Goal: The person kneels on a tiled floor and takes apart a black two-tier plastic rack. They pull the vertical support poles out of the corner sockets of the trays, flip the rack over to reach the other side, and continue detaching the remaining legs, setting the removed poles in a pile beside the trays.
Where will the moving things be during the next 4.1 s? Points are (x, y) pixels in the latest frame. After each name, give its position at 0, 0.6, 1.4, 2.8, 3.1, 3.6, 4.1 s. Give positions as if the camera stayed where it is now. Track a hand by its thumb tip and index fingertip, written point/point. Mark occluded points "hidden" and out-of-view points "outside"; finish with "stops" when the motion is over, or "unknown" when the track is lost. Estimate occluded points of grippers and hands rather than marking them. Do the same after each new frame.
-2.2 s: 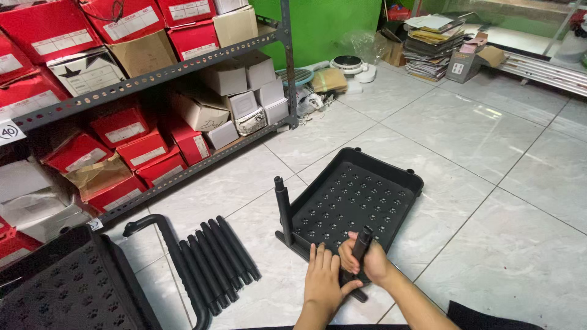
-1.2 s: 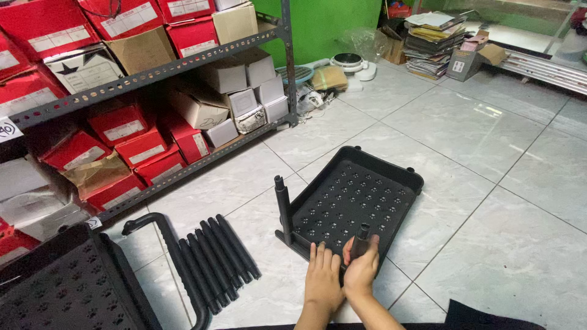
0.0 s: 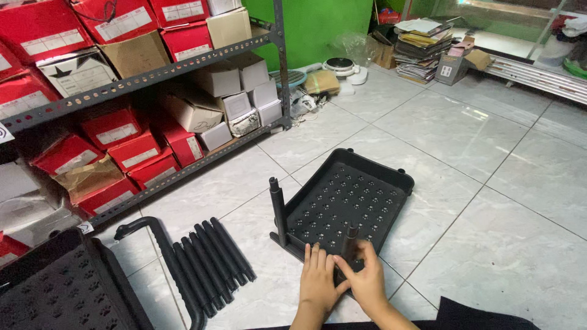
black plastic support pole: (348, 252) (348, 253) (348, 251) (291, 251) (263, 248) (241, 238) (234, 239)
left hand: (354, 281)/(330, 256) (359, 283)/(330, 261) (359, 281)/(329, 259) (275, 268)/(261, 250) (250, 267)/(239, 249) (239, 258)/(228, 248) (241, 255)/(230, 245)
right hand: (335, 258)/(348, 245) (345, 266)/(342, 241) (339, 269)/(347, 241) (294, 262)/(289, 241) (271, 258)/(261, 241) (247, 251)/(248, 235) (246, 254)/(245, 242)

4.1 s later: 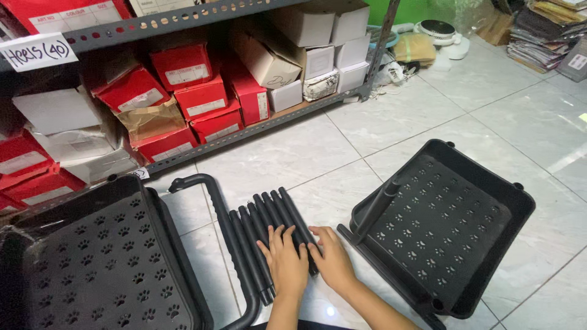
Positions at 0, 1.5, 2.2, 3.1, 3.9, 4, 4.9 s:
black plastic support pole: (377, 210) (396, 233) (456, 277) (485, 291) (491, 291) (492, 293) (498, 299)
black perforated plastic tray: (441, 226) (446, 233) (457, 232) (457, 224) (451, 221) stops
left hand: (302, 244)/(291, 228) (375, 256)/(370, 239) (424, 288)/(408, 274) (421, 286)/(421, 278) (423, 286)/(423, 282) stops
right hand: (310, 246)/(310, 230) (385, 242)/(381, 228) (442, 280)/(436, 255) (464, 279)/(459, 284) (461, 256)/(464, 265) (462, 261)/(467, 271) (470, 271)/(473, 272)

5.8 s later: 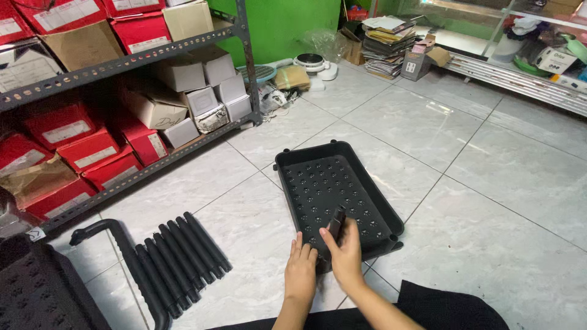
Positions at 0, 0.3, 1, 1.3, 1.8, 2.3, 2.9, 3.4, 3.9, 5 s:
black plastic support pole: (332, 236) (332, 236) (331, 237) (332, 238) (331, 240) (332, 244) (312, 236) (301, 230) (243, 239) (219, 241)
left hand: (310, 259)/(314, 253) (310, 259)/(314, 257) (309, 260)/(314, 255) (309, 261)/(315, 255) (311, 260)/(312, 258) (314, 261)/(315, 260) (309, 260)/(304, 237) (287, 262)/(282, 239) (213, 262)/(204, 245) (215, 255)/(203, 238)
right hand: (323, 230)/(333, 223) (327, 233)/(330, 226) (326, 249)/(329, 231) (332, 250)/(327, 236) (348, 236)/(329, 230) (343, 220)/(331, 243) (316, 207)/(309, 248) (295, 223)/(301, 208) (235, 241)/(239, 228) (224, 242)/(225, 229)

